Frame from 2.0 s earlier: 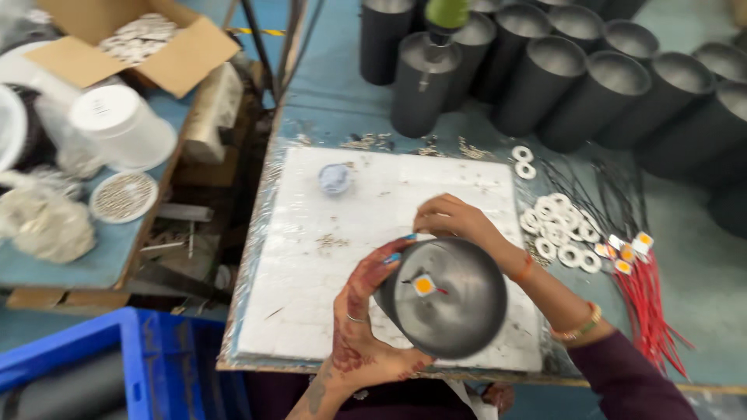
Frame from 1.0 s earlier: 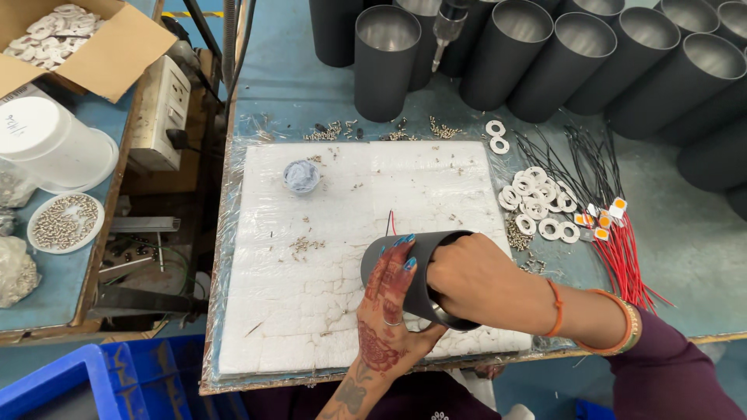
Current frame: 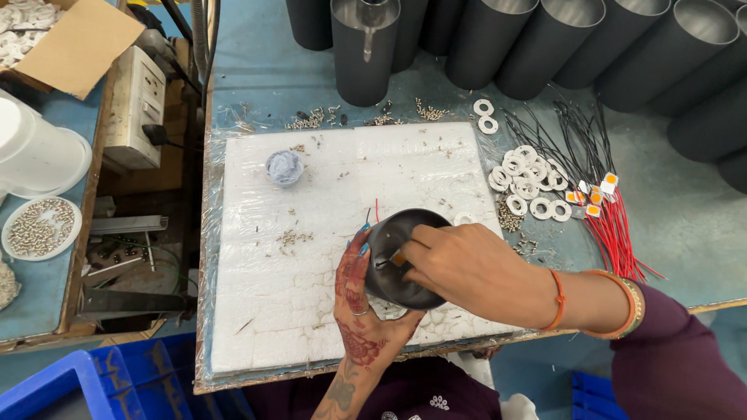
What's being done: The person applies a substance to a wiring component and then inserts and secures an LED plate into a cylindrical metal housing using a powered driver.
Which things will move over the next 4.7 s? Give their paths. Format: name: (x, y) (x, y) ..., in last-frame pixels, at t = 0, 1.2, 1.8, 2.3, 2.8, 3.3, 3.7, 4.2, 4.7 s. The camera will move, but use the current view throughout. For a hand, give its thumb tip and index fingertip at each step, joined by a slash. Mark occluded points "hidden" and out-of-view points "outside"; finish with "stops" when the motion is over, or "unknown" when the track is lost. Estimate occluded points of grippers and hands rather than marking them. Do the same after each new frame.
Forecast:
left hand: (433, 295)/(369, 253) (432, 297)/(381, 256) (433, 296)/(376, 256) (427, 295)/(361, 254) (424, 294)/(362, 253) (424, 293)/(353, 253) (425, 292)/(350, 253) (426, 296)/(356, 253) (425, 290)/(359, 256)
right hand: (411, 282)/(423, 262) (424, 274)/(418, 257) (422, 274)/(412, 259) (420, 275)/(407, 263) (420, 266)/(420, 263) (418, 261)/(408, 251) (397, 270)/(392, 261) (403, 282)/(409, 272) (424, 263)/(407, 254)

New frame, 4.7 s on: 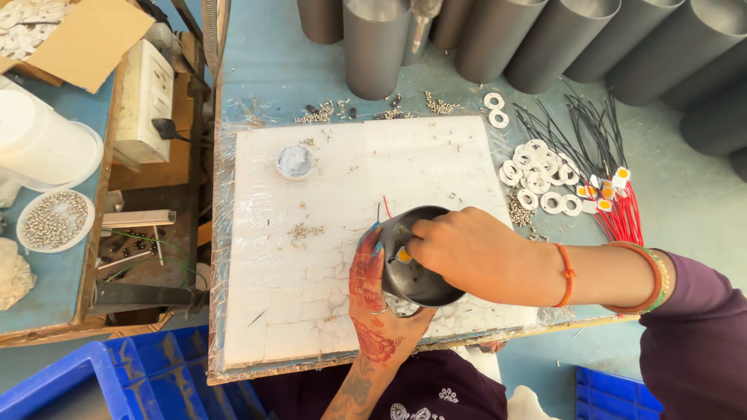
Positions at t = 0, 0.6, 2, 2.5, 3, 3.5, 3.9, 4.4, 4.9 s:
left hand: (440, 287)/(378, 253) (444, 291)/(381, 250) (441, 289)/(382, 252) (443, 290)/(383, 251) (436, 291)/(375, 252) (429, 294)/(357, 255) (429, 292)/(353, 246) (428, 292)/(356, 238) (430, 295)/(362, 226)
right hand: (441, 261)/(424, 251) (429, 268)/(422, 261) (437, 265)/(421, 258) (438, 263)/(428, 257) (430, 264)/(418, 256) (446, 252)/(429, 235) (434, 221)/(429, 207) (472, 222)/(478, 208) (438, 239)/(453, 216)

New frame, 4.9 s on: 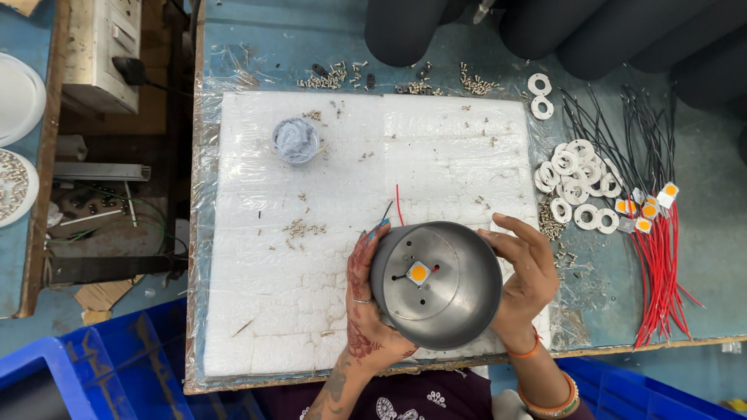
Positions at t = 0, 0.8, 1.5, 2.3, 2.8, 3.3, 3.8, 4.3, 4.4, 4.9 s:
black cylindrical metal housing: (435, 283) (422, 283) (417, 283) (420, 286) (422, 288) (418, 287) (418, 282) (423, 295) (426, 297) (429, 297)
LED plate with red and black wires: (418, 273) (411, 275) (406, 279) (407, 285) (408, 288) hidden hidden hidden hidden (412, 289)
right hand: (463, 256)/(485, 232) (480, 277)/(461, 266) (444, 280)/(432, 268) (442, 287)/(438, 281) (461, 279)/(447, 275) (446, 278)/(441, 276) (442, 281)/(440, 277) (431, 294)/(434, 284) (431, 295)/(434, 283) (516, 299)/(491, 278)

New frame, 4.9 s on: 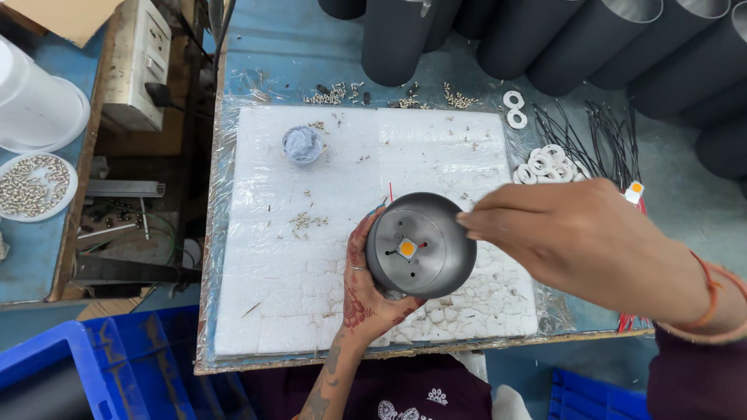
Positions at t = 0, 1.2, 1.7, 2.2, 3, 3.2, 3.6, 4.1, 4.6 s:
black cylindrical metal housing: (420, 245) (392, 257) (414, 242) stops
white plastic LED holder ring: hidden hidden (580, 191) (432, 294) (411, 296) (456, 238) (435, 228) (413, 246) (412, 247)
left hand: (434, 291)/(374, 214) (401, 311)/(363, 259) (396, 319)/(380, 292) (416, 329)/(412, 317) (389, 312)/(388, 303) (351, 264)/(353, 259) (345, 245)/(348, 242) (351, 243)/(352, 240) (353, 239)/(352, 234)
right hand: (489, 239)/(469, 223) (550, 199)/(562, 180) (581, 196)/(593, 189) (452, 314)/(444, 309) (434, 309)/(420, 272) (461, 268)/(460, 221) (446, 249)/(436, 205) (434, 256)/(418, 239) (436, 247)/(415, 240)

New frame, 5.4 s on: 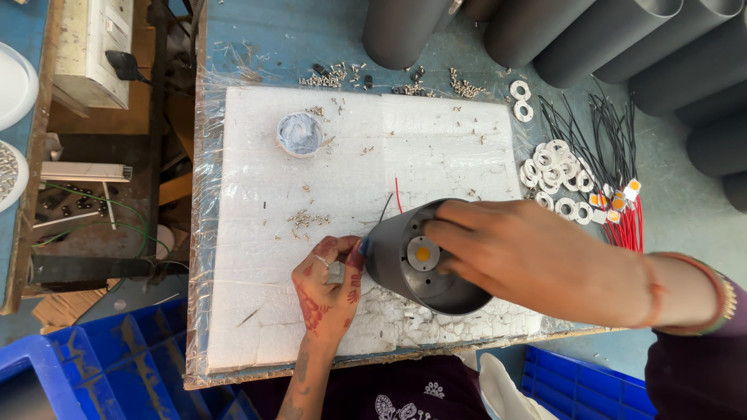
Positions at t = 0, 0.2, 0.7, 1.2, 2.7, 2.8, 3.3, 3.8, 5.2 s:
white plastic LED holder ring: (423, 253) (423, 253) (423, 253) (419, 256) (424, 264) (424, 264) (424, 264) (434, 263) (430, 255)
left hand: (359, 248)/(357, 242) (362, 277)/(350, 251) (411, 311)/(427, 276) (439, 314)/(353, 222) (429, 307)/(378, 224) (429, 307)/(378, 224) (430, 309)/(379, 226) (427, 332)/(361, 246) (410, 260)/(404, 238)
right hand: (450, 271)/(444, 245) (491, 300)/(479, 258) (491, 328)/(477, 278) (469, 257)/(444, 248) (458, 262)/(435, 251) (458, 262)/(435, 250) (458, 265)/(433, 253) (492, 296)/(474, 253) (502, 284)/(473, 269)

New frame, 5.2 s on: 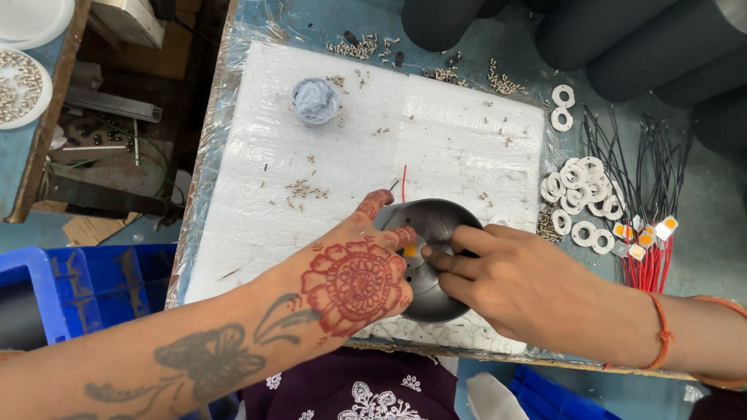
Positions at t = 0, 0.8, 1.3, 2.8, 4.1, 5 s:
small metal screw: hidden hidden hidden hidden (578, 241) (490, 120)
left hand: (391, 251)/(393, 228) (391, 247)/(380, 215) (395, 254)/(382, 210) (402, 200)/(409, 184) (382, 251)/(382, 196) (389, 266)/(426, 216)
right hand: (482, 296)/(456, 274) (468, 308)/(459, 283) (461, 308)/(457, 290) (459, 293)/(442, 273) (584, 245)/(587, 238) (504, 115)/(500, 104)

